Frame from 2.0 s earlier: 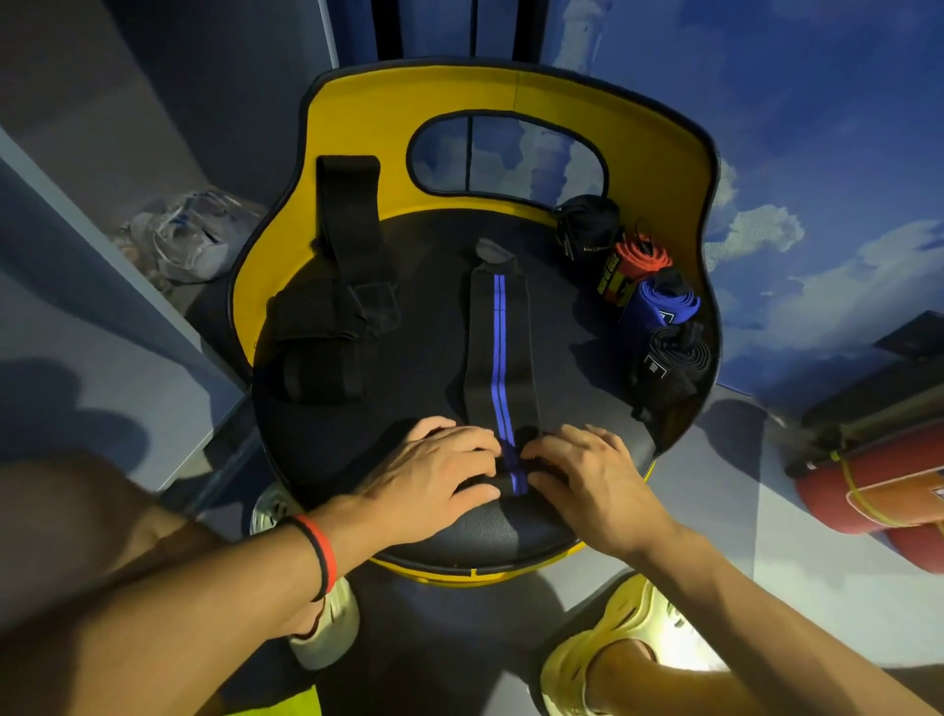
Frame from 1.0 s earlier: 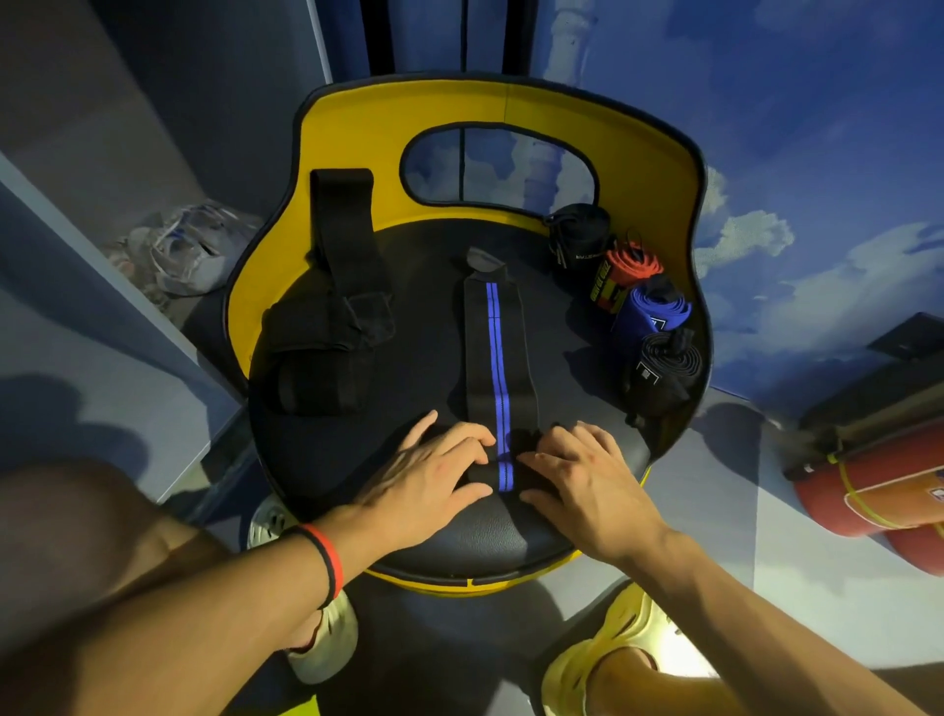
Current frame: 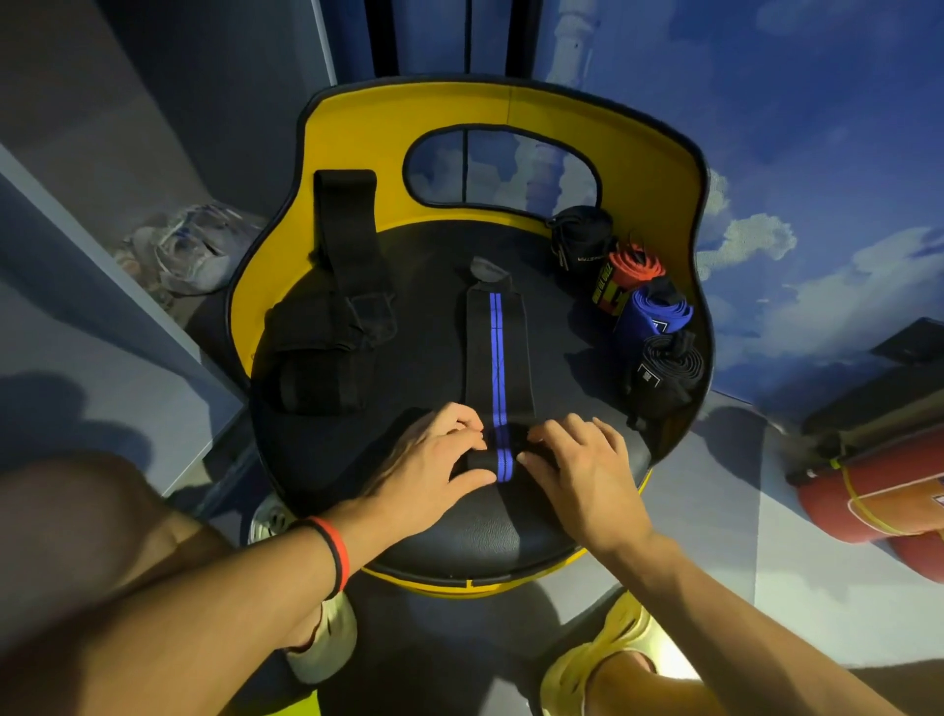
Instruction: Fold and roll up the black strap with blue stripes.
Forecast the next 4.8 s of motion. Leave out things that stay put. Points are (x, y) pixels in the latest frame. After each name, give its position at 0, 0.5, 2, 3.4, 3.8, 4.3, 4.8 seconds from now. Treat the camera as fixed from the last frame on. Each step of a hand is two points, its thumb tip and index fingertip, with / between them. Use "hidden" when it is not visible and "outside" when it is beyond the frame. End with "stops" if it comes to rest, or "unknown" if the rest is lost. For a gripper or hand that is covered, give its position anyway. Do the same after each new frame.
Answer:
black strap with blue stripes: (499, 381) (497, 373) (503, 394) (499, 420) (496, 420) (501, 434) (502, 439)
left hand: (488, 474)/(480, 448) (491, 446)/(493, 411) (486, 484)/(487, 433) (498, 486)/(486, 437) (500, 477)/(496, 423) (491, 495)/(485, 446) (493, 461)/(486, 433)
right hand: (527, 452)/(532, 443) (526, 464)/(519, 431) (520, 473)/(524, 435) (525, 455)/(516, 446) (513, 475)/(518, 431) (524, 482)/(519, 435) (526, 462)/(530, 437)

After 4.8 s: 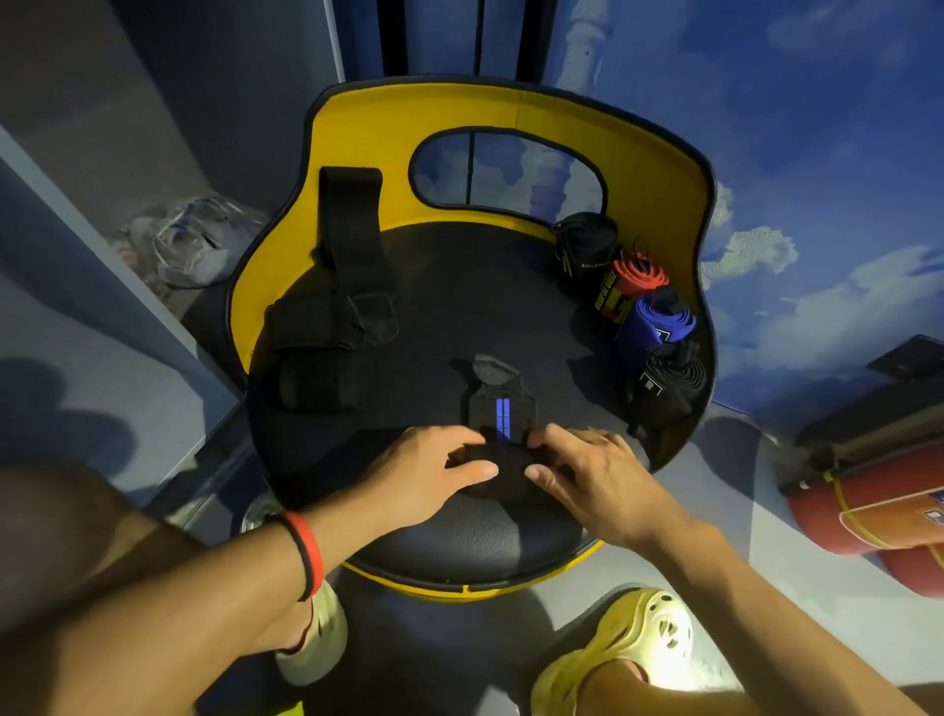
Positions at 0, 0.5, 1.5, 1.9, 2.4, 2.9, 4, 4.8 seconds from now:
black strap with blue stripes: (503, 443) (513, 456) (501, 468) (510, 478) (510, 479) (512, 478) (504, 444) (514, 427)
left hand: (493, 465)/(487, 436) (508, 479)/(485, 487) (496, 507)/(489, 448) (513, 493)/(494, 466) (506, 451)/(489, 440) (509, 457)/(497, 458) (507, 468)/(496, 432) (519, 468)/(506, 399)
right hand: (528, 467)/(531, 442) (525, 505)/(528, 472) (510, 496)/(514, 454) (509, 520)/(515, 452) (512, 519)/(515, 438) (489, 515)/(523, 438) (480, 484)/(517, 427) (537, 457)/(538, 388)

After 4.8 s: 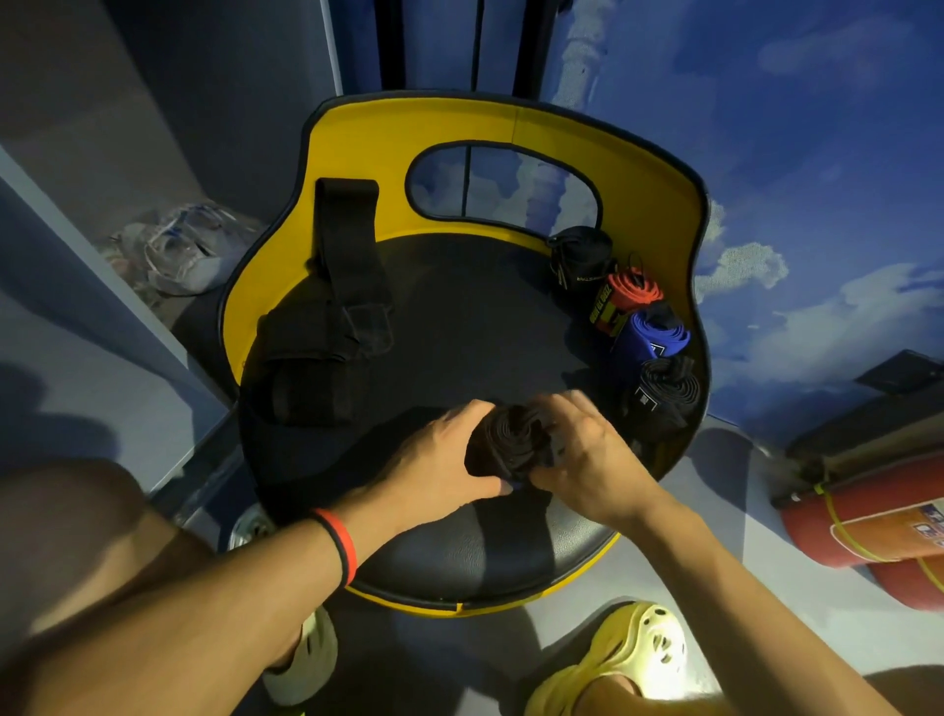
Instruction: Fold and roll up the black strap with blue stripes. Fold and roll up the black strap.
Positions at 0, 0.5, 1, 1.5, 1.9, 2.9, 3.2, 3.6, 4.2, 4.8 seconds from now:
black strap with blue stripes: (509, 441) (512, 437) (515, 435) (505, 434) (511, 447) (520, 427) (522, 412) (591, 350) (599, 354) (583, 337)
left hand: (514, 484)/(501, 413) (527, 476)/(508, 412) (531, 469)/(506, 412) (532, 473)/(492, 423) (515, 490)/(497, 430) (518, 459)/(513, 399) (519, 443)/(501, 376) (508, 448)/(502, 390) (512, 450)/(510, 398) (503, 438)/(502, 393)
right hand: (533, 472)/(533, 402) (515, 461)/(528, 394) (515, 449)/(529, 411) (509, 447)/(515, 394) (538, 455)/(500, 415) (524, 455)/(522, 387) (534, 420)/(531, 360) (577, 359)/(601, 308) (581, 364)/(621, 314) (548, 341)/(574, 300)

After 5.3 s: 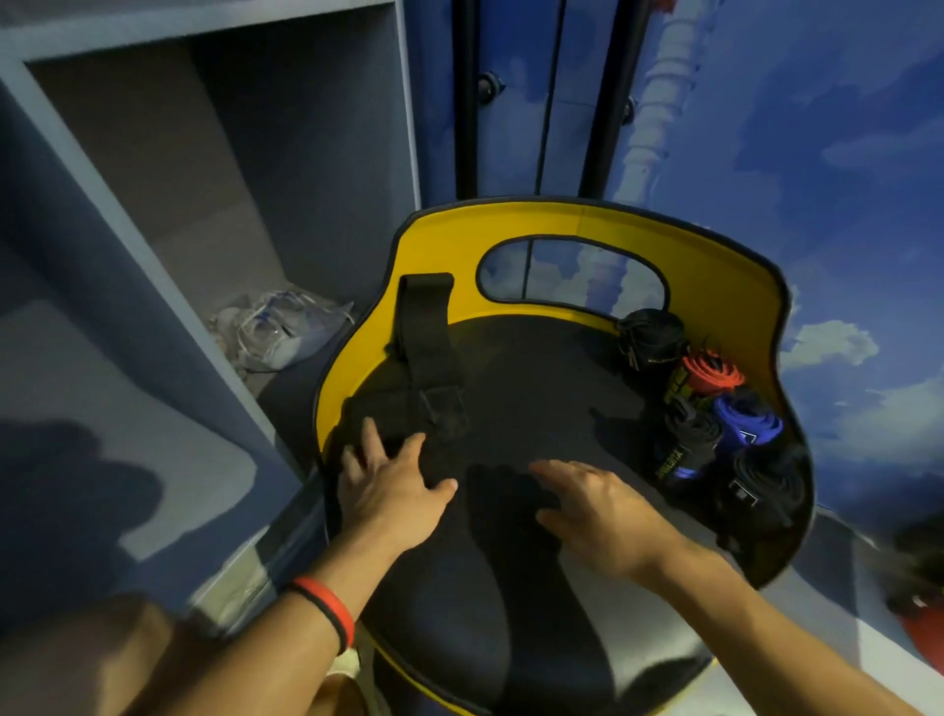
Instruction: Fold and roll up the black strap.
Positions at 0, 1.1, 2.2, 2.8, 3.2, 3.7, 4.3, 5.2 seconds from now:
black strap with yellow logo: (391, 428) (546, 513) (604, 526) (581, 552) (568, 574) (561, 554) (556, 547) (648, 548)
black strap with yellow logo: (426, 338) (476, 390) (493, 387) stops
left hand: (452, 477)/(421, 429) (514, 540)/(529, 483) (553, 475)/(569, 468) (524, 503)/(533, 457) (532, 543)/(525, 471) (525, 572)/(506, 587) (542, 456)/(524, 442) (540, 550)/(557, 479)
right hand: (539, 510)/(527, 456) (567, 515)/(574, 494) (611, 495)/(613, 469) (604, 584)/(609, 579) (581, 565)/(566, 534) (641, 430)/(626, 420) (599, 424)/(577, 437) (616, 442)/(605, 462)

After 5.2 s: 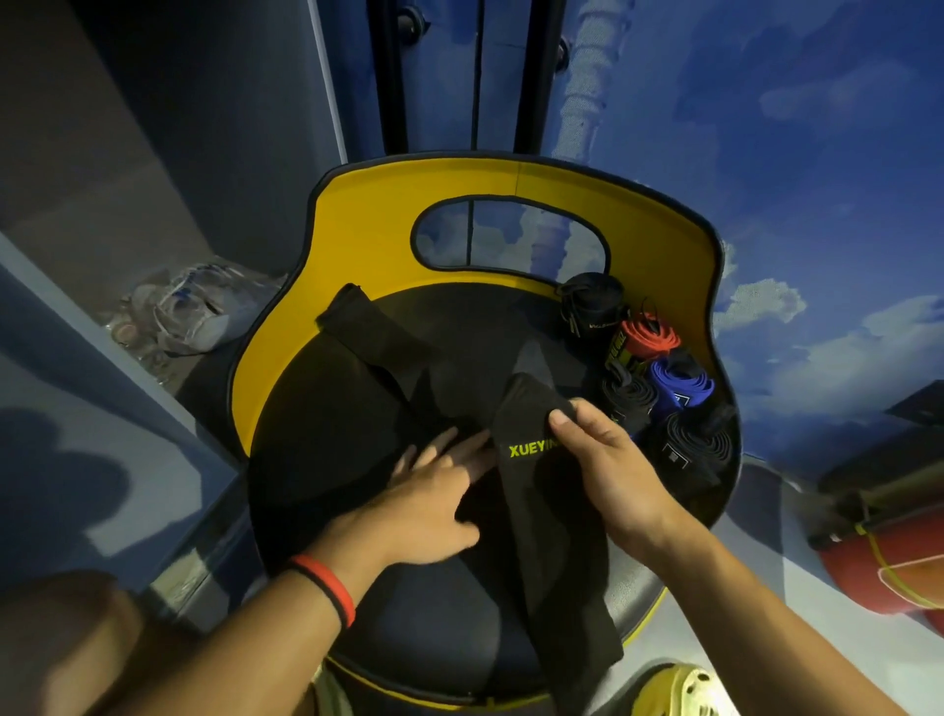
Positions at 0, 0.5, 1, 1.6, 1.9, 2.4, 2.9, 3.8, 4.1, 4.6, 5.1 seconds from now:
black strap with yellow logo: (558, 531) (550, 516) (534, 583) (503, 527) (536, 632) stops
black strap with yellow logo: (413, 369) (392, 393) (385, 395) (378, 389) (378, 397) (432, 472) (460, 508) (448, 541) (438, 558) (476, 573) (491, 609)
left hand: (477, 526)/(495, 452) (419, 525)/(431, 482) (418, 521)/(423, 471) (418, 508)/(424, 463) (412, 440)/(416, 438) (417, 406)/(420, 361) (423, 412)/(418, 370) (482, 446)/(471, 389) (467, 436)/(465, 396) (429, 377)/(435, 377) (451, 385)/(413, 365)
right hand: (547, 413)/(538, 434) (517, 401)/(533, 393) (506, 491)/(507, 434) (471, 413)/(484, 379) (468, 473)/(472, 434) (460, 451)/(464, 462) (475, 435)/(465, 451) (495, 425)/(462, 421) (505, 412)/(486, 418) (496, 421)/(479, 425) (469, 448)/(443, 392)

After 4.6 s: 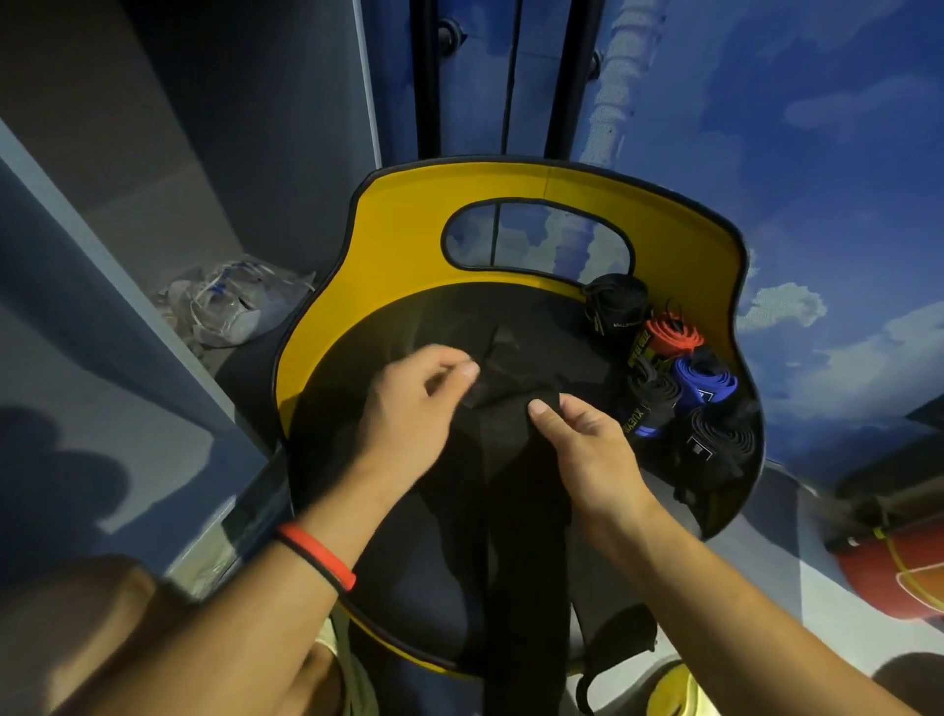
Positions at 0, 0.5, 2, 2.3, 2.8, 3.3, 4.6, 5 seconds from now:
black strap with yellow logo: (602, 583) (602, 583) (558, 475) (580, 451) (575, 420) (564, 386) (570, 364) (515, 376)
black strap with yellow logo: (524, 539) (536, 574) (524, 491) (531, 461) (520, 424) (535, 420) (549, 407) (492, 410)
left hand: (470, 365)/(476, 365) (491, 373)/(450, 356) (506, 362)/(485, 351) (511, 339)/(501, 325) (498, 322)/(488, 299) (518, 304)/(521, 287) (507, 275)/(502, 255) (481, 278)/(475, 260)
right hand: (532, 408)/(516, 412) (505, 434)/(483, 379) (537, 437)/(532, 394) (531, 364)/(549, 339) (577, 309)/(563, 310) (560, 300)/(555, 303) (541, 285)/(525, 297) (519, 348)/(512, 344)

